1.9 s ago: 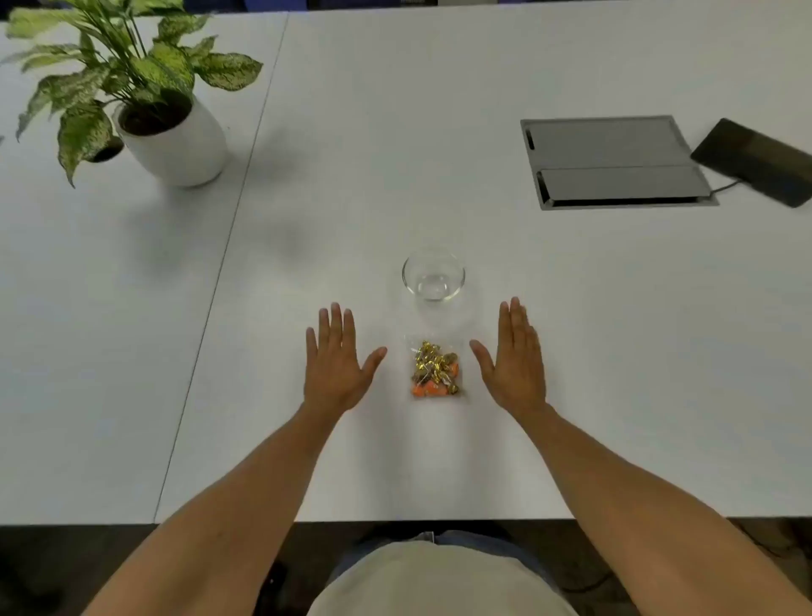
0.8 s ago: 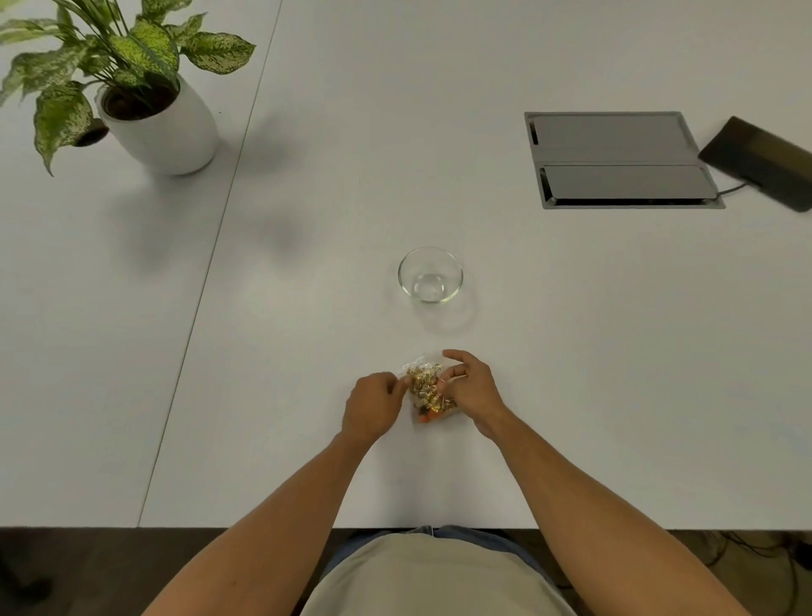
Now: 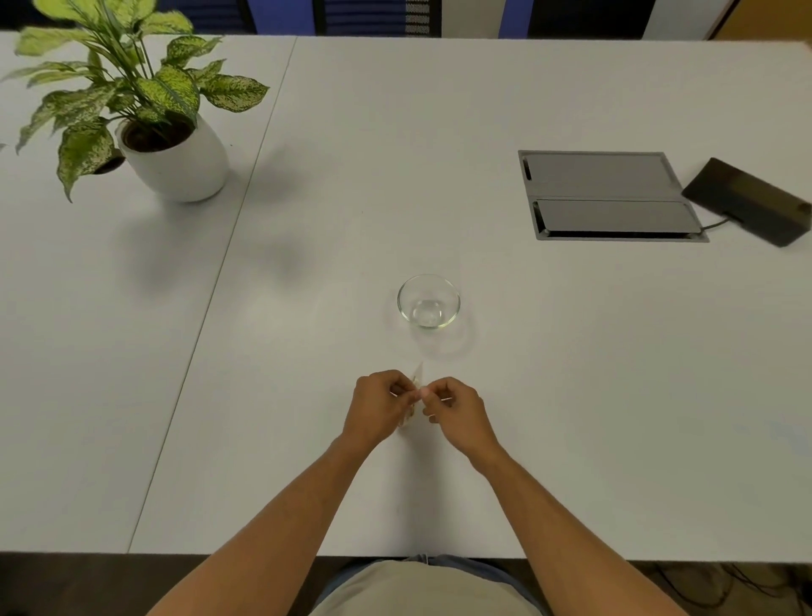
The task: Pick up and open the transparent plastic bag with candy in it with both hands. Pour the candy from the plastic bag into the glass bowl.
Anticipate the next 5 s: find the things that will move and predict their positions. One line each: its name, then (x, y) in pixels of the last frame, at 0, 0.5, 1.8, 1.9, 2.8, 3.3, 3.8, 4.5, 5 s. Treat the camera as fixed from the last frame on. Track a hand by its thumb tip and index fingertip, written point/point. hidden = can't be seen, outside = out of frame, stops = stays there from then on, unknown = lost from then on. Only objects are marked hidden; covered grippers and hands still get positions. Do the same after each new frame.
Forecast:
transparent plastic bag: (415, 395) (414, 403) (434, 369) (442, 360) (476, 302) (458, 286) (439, 271) (451, 297) (436, 324)
gold and orange wrapped candies: hidden hidden (429, 369) (437, 363) (488, 313) (461, 290) (428, 308) stops
left hand: (419, 392)/(414, 396) (428, 414)/(414, 409) (416, 355)/(416, 357) (426, 346)/(426, 349) (406, 302)/(389, 293) (405, 314)/(397, 298) (410, 310)/(396, 298) (421, 304)/(419, 306) (410, 313)/(406, 309)
right hand: (421, 390)/(424, 398) (424, 395)/(419, 403) (454, 368)/(455, 381) (466, 346)/(458, 368) (502, 296)/(492, 300) (466, 268)/(475, 269) (452, 265)/(453, 254) (474, 295)/(479, 287) (478, 333)/(480, 322)

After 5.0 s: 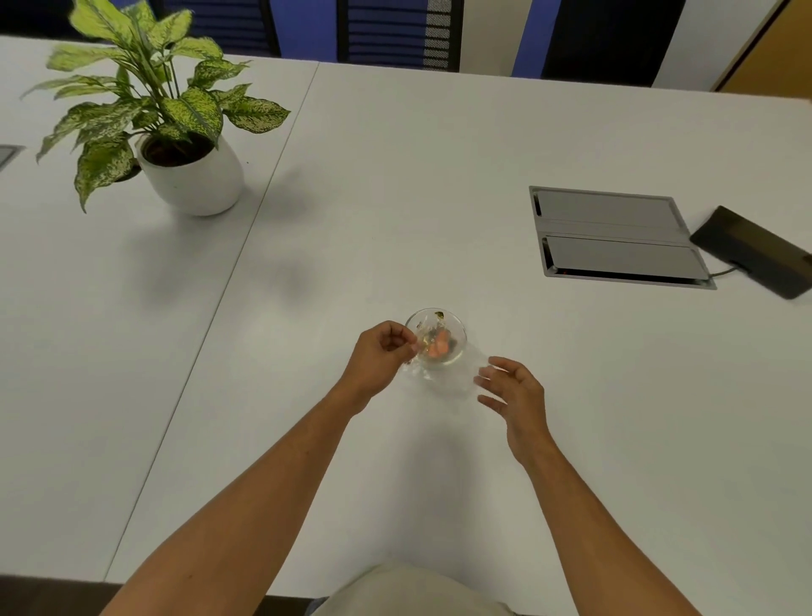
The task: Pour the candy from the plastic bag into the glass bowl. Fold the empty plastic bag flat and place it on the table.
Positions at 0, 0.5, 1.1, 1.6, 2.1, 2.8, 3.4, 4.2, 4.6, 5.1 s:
transparent plastic bag: (444, 362) (440, 394) (437, 412) (435, 409) (430, 413) (425, 417) (426, 418) (431, 448) (428, 463) (434, 459)
left hand: (418, 347)/(414, 343) (423, 366)/(423, 348) (414, 372)/(399, 357) (422, 375)/(419, 365) (424, 385)/(430, 386) (422, 389)/(425, 391) (416, 385)/(431, 389) (410, 414)/(421, 420) (408, 434)/(400, 439) (397, 423)/(403, 430)
right hand: (485, 372)/(488, 360) (458, 364)/(453, 367) (463, 379)/(457, 377) (456, 378)/(453, 377) (446, 382)/(440, 381) (435, 388)/(432, 386) (435, 389)/(431, 390) (459, 417)/(441, 420) (452, 434)/(448, 432) (460, 426)/(461, 418)

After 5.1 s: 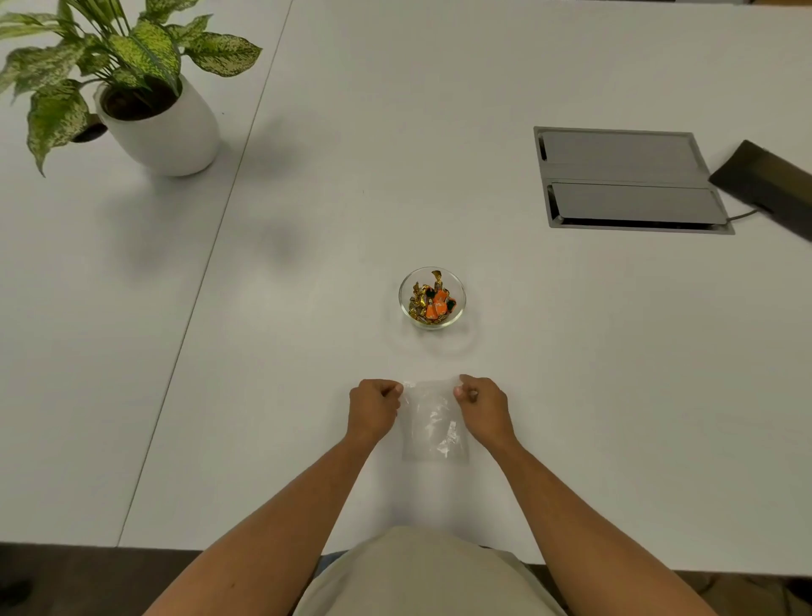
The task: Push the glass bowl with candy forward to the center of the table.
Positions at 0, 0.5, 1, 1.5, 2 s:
gold and orange wrapped candies: (431, 301) (431, 301) (430, 280) (426, 173) (425, 150)
small glass bowl: (433, 298) (433, 298) (430, 280) (427, 170) (425, 148)
left hand: (396, 387)/(402, 394) (400, 320)/(391, 308) (405, 282)/(400, 269) (404, 172)/(408, 166) (404, 146)/(401, 142)
right hand: (460, 388)/(461, 380) (472, 325)/(472, 314) (457, 277)/(454, 263) (452, 171)/(446, 163) (447, 140)/(448, 140)

